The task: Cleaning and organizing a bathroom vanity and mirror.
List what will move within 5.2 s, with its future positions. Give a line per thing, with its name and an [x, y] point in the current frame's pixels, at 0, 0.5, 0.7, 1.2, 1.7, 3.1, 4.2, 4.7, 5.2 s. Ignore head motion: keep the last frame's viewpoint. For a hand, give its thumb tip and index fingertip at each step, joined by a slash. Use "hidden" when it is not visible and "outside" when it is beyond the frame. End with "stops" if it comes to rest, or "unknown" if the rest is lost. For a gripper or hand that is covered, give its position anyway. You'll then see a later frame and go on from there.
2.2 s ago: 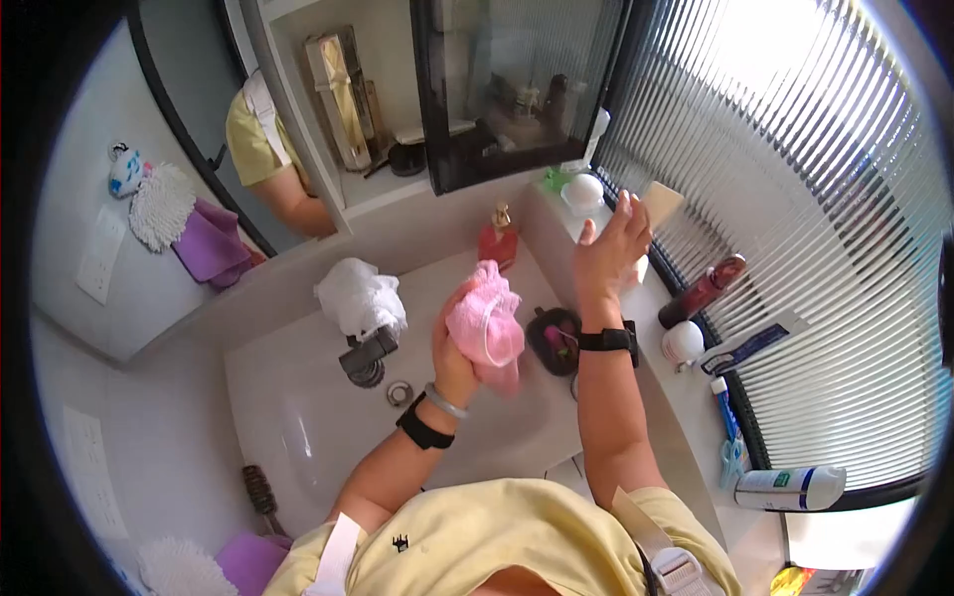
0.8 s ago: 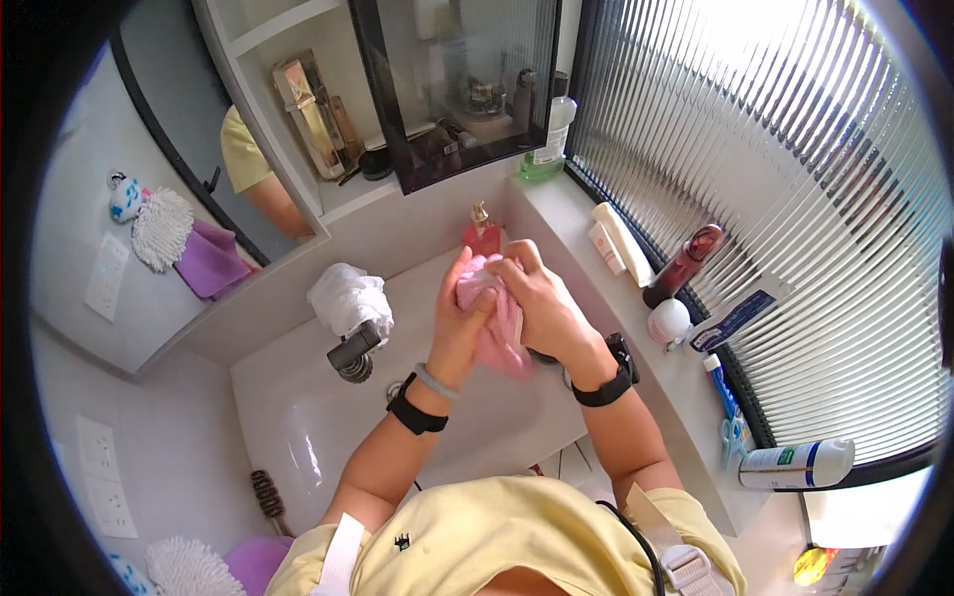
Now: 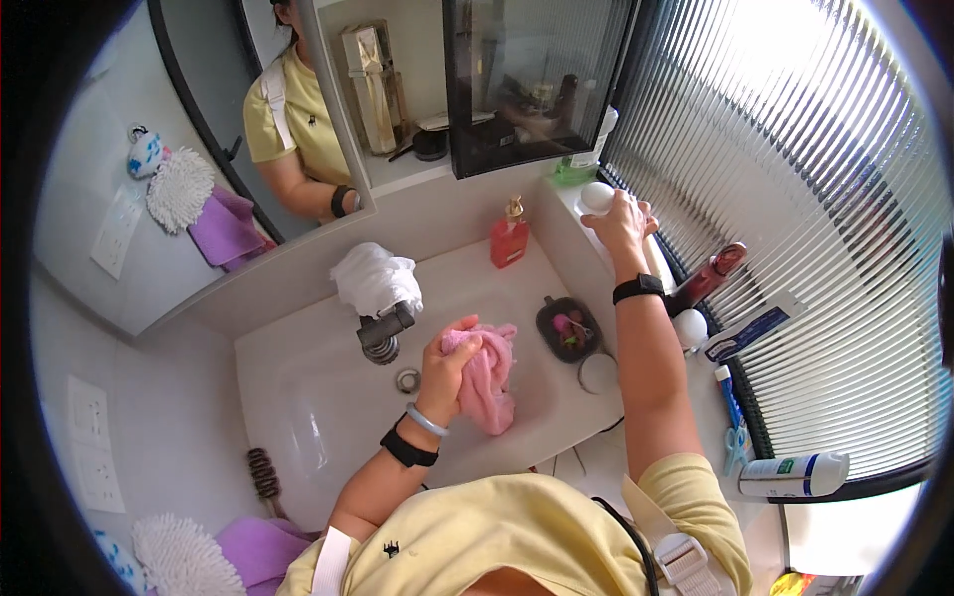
pink cloth: [486, 372] [473, 368] [468, 369] [473, 373] [471, 380] [551, 278] [558, 204] [582, 208] [570, 200]
mouthwash bottle with black cap: [587, 152] [587, 152] [587, 152] [587, 152] [591, 131] [691, 367] [672, 389] [660, 374] [662, 369]
small jar with white domed lid: [596, 198] [603, 201] [594, 194] [595, 201] [619, 210] stops
left hand: [476, 337]/[476, 320] [460, 339]/[460, 321] [451, 339]/[450, 321] [456, 345]/[454, 327] [447, 353]/[447, 333] [571, 227]/[566, 199] [578, 149]/[579, 148] [602, 177]/[610, 191] [587, 172]/[584, 174]
right hand: [585, 222]/[613, 199] [601, 212]/[621, 198] [593, 206]/[607, 192] [596, 210]/[605, 192] [565, 148]/[611, 134] [598, 398]/[649, 321] [614, 423]/[649, 362] [606, 410]/[641, 349] [607, 407]/[639, 343]

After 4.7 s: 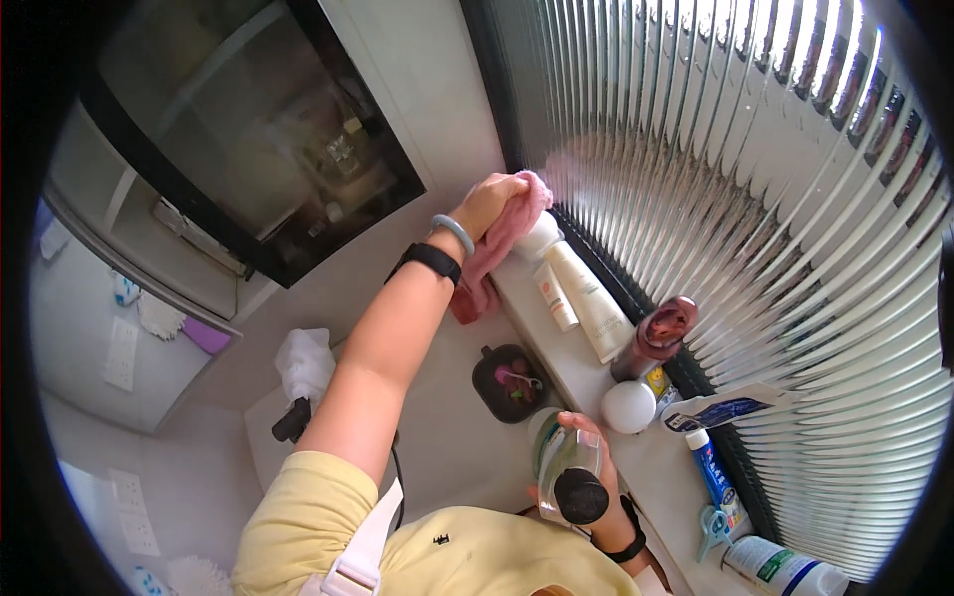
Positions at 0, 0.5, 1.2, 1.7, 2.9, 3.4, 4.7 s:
pink cloth: [507, 231] [499, 221] [475, 254] [506, 182] [420, 450] [416, 452] [293, 491]
mouthwash bottle with black cap: [569, 471] [571, 465] [568, 460] [568, 461] [462, 201] [486, 159] [320, 426]
left hand: [521, 184]/[540, 197] [510, 180]/[510, 182] [497, 203]/[490, 195] [535, 188]/[518, 167] [442, 469]/[433, 446] [430, 479]/[423, 459] [265, 497]/[261, 467]
right hand: [528, 492]/[572, 419] [530, 488]/[568, 413] [528, 480]/[568, 408] [531, 482]/[564, 410] [447, 205]/[518, 163] [469, 155]/[537, 127] [406, 358]/[440, 319]

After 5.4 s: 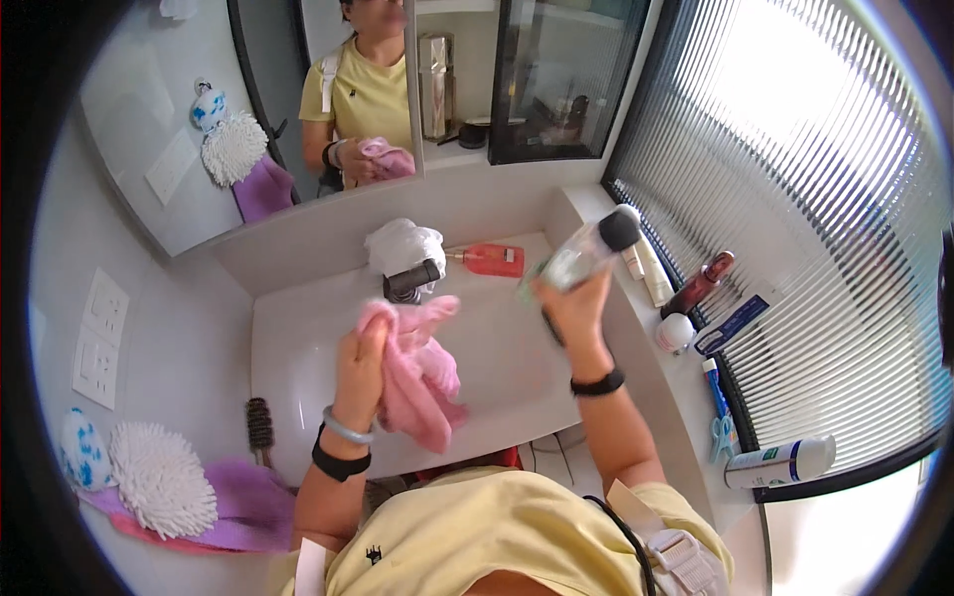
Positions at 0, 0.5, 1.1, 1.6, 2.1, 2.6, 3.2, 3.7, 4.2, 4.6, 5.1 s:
pink cloth: [414, 370] [395, 444] [404, 446] [405, 441] [491, 282] [582, 180] [574, 197] [515, 313] [445, 408] [450, 399] [480, 350]
mouthwash bottle with black cap: [581, 255] [605, 164] [585, 173] stops
pink soap pump bottle: [492, 259] [492, 259] [500, 261] [573, 222] [632, 268] [653, 338] [657, 333] [610, 189] [602, 175] [610, 178] [610, 178]
left hand: [378, 319]/[395, 331] [359, 451]/[350, 451] [359, 450]/[351, 448] [361, 443]/[355, 436] [506, 289]/[515, 254] [605, 185]/[583, 150] [582, 176]/[574, 146] [507, 315]/[502, 290] [404, 431]/[397, 412] [411, 419]/[401, 400] [487, 337]/[492, 311]
right hand: [535, 276]/[581, 238] [584, 168]/[622, 155] [473, 269]/[482, 243] [568, 218]/[589, 208] [598, 276]/[654, 249] [617, 367]/[673, 334] [619, 367]/[681, 328] [595, 179]/[622, 172] [583, 175]/[618, 162] [554, 346]/[562, 340] [557, 383]/[571, 385]

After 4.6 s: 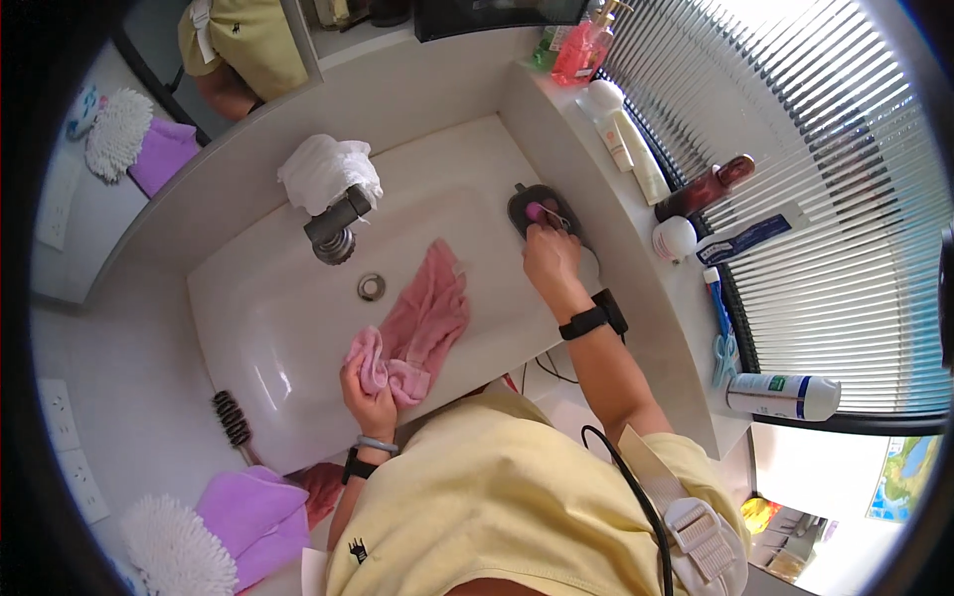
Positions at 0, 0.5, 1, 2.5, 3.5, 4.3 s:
pink cloth: [417, 328] [441, 274] [528, 197] [495, 222] [497, 136] [457, 166]
small white and peach tube: [614, 145] [614, 145] [614, 145] [570, 74] [573, 82] [573, 82]
left hand: [380, 370]/[364, 353] [447, 264]/[446, 232] [554, 131]/[550, 110] [561, 90]/[559, 70] [507, 152]/[500, 140] [469, 169]/[459, 155]
right hand: [525, 251]/[534, 243] [537, 301]/[553, 301] [591, 334]/[601, 334] [611, 339]/[617, 338] [586, 336]/[592, 332] [504, 240]/[526, 201]

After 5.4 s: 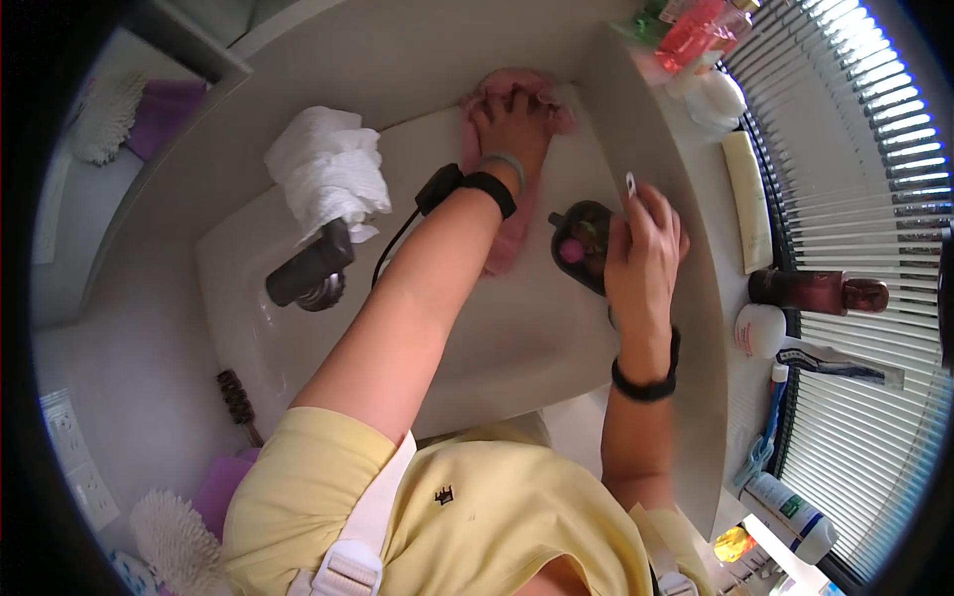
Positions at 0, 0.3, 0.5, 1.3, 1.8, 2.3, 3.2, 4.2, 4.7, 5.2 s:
pink cloth: [511, 142] [558, 141] [541, 174] [554, 361] [589, 341] [504, 348] [588, 314] [379, 338] [515, 206] [548, 208]
flat round tin with white lid: [643, 311] [643, 311] [643, 311] [631, 303] [661, 251] [700, 174] [709, 148] stops
dark tray of hair accessories: [587, 246] [587, 246] [587, 246] [587, 246] [587, 246] [587, 246] [587, 246] [623, 250] [660, 337] [652, 313]
small white hair clip: [630, 185] [623, 310] [654, 344] hidden hidden hidden hidden hidden hidden hidden
left hand: [539, 124]/[541, 103] [566, 141]/[581, 126] [537, 188]/[554, 179] [558, 368]/[568, 348] [601, 394]/[611, 366] [533, 382]/[536, 357] [633, 356]/[649, 322] [411, 323]/[405, 318] [557, 210]/[543, 168] [561, 210]/[569, 175]
right hand: [623, 223]/[631, 193] [617, 335]/[621, 309] [639, 373]/[645, 352] [632, 327]/[639, 301] [596, 372]/[618, 350] [665, 186]/[728, 171] [632, 428]/[652, 419] [631, 296]/[638, 287] [656, 387]/[668, 387] [655, 370]/[666, 370]

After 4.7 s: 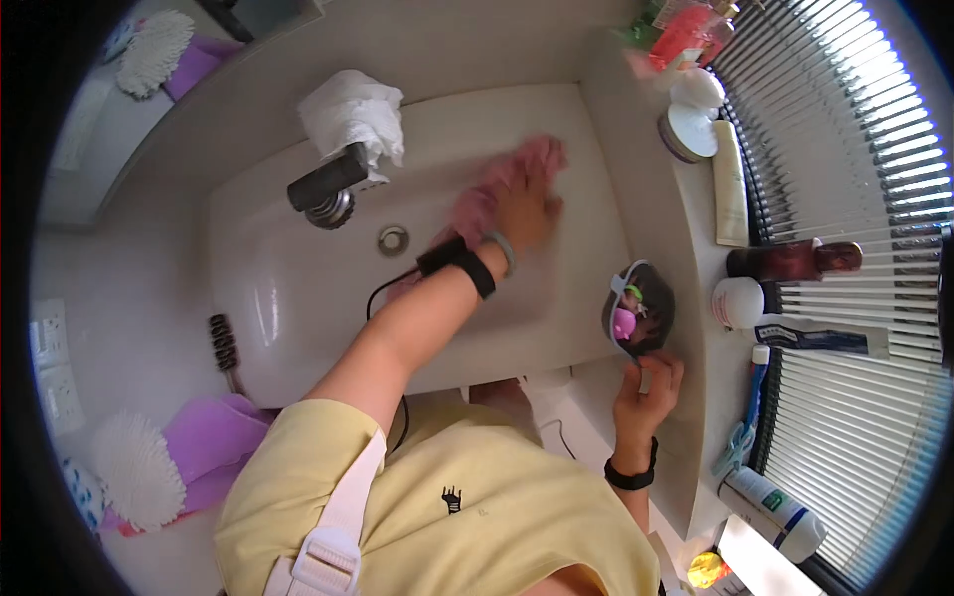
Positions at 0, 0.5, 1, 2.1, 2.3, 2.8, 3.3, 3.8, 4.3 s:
pink cloth: [510, 186] [541, 188] [434, 220] [377, 283] [377, 283] [389, 287] [360, 281] [413, 239] [426, 264]
dark tray of hair accessories: [638, 310] [629, 283] [601, 241] [582, 202] stops
dark faucet handle: hidden hidden hidden [391, 133] [391, 139] [367, 142] [369, 157] stops
left hand: [548, 195]/[538, 156] [551, 193]/[561, 161] [406, 192]/[400, 163] [366, 139]/[380, 153] [373, 142]/[377, 153] [370, 192]/[381, 161] [393, 295]/[394, 283] [389, 234]/[394, 230] [420, 259]/[425, 248]
right hand: [634, 362]/[645, 360] [632, 341]/[642, 339] [609, 294]/[619, 289] [422, 237]/[422, 224] [414, 257]/[411, 244] [399, 249]/[403, 239] [362, 285]/[356, 260] [448, 199]/[451, 197] [413, 302]/[423, 246]

